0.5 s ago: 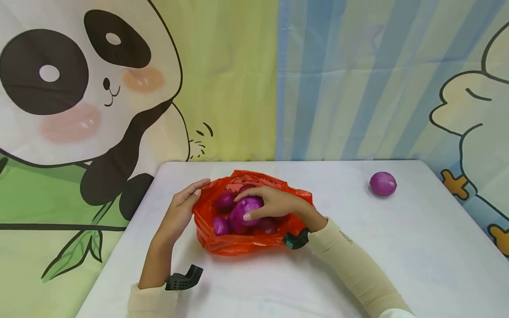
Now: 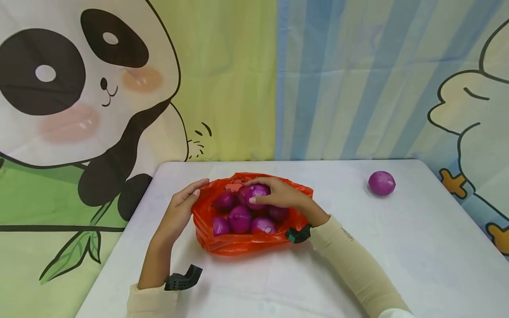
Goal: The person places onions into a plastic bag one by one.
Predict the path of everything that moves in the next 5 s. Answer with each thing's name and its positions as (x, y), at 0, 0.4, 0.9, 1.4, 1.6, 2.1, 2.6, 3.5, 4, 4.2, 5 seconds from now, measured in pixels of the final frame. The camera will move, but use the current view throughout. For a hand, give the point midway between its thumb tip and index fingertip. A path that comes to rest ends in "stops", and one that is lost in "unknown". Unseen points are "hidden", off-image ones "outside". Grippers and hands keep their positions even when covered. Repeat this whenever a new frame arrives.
right hand: (245, 194) (250, 185) (259, 179) (284, 169) (294, 168) (327, 165) (357, 160) (391, 169) (383, 175) (381, 178) (374, 173)

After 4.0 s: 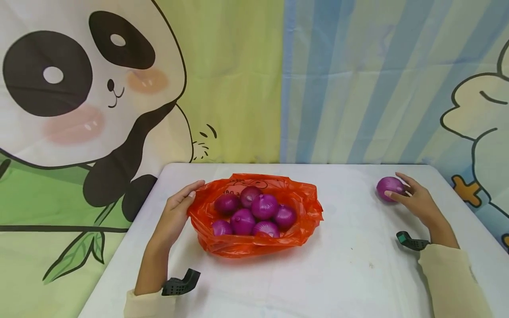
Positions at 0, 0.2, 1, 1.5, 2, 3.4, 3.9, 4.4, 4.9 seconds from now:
purple onion: (390, 189) (389, 190) (381, 184) (369, 174) (355, 168) (276, 175) (248, 200) (238, 201) (227, 211)
right hand: (392, 181) (390, 184) (382, 179) (371, 171) (357, 164) (275, 173) (244, 196) (233, 198) (231, 199)

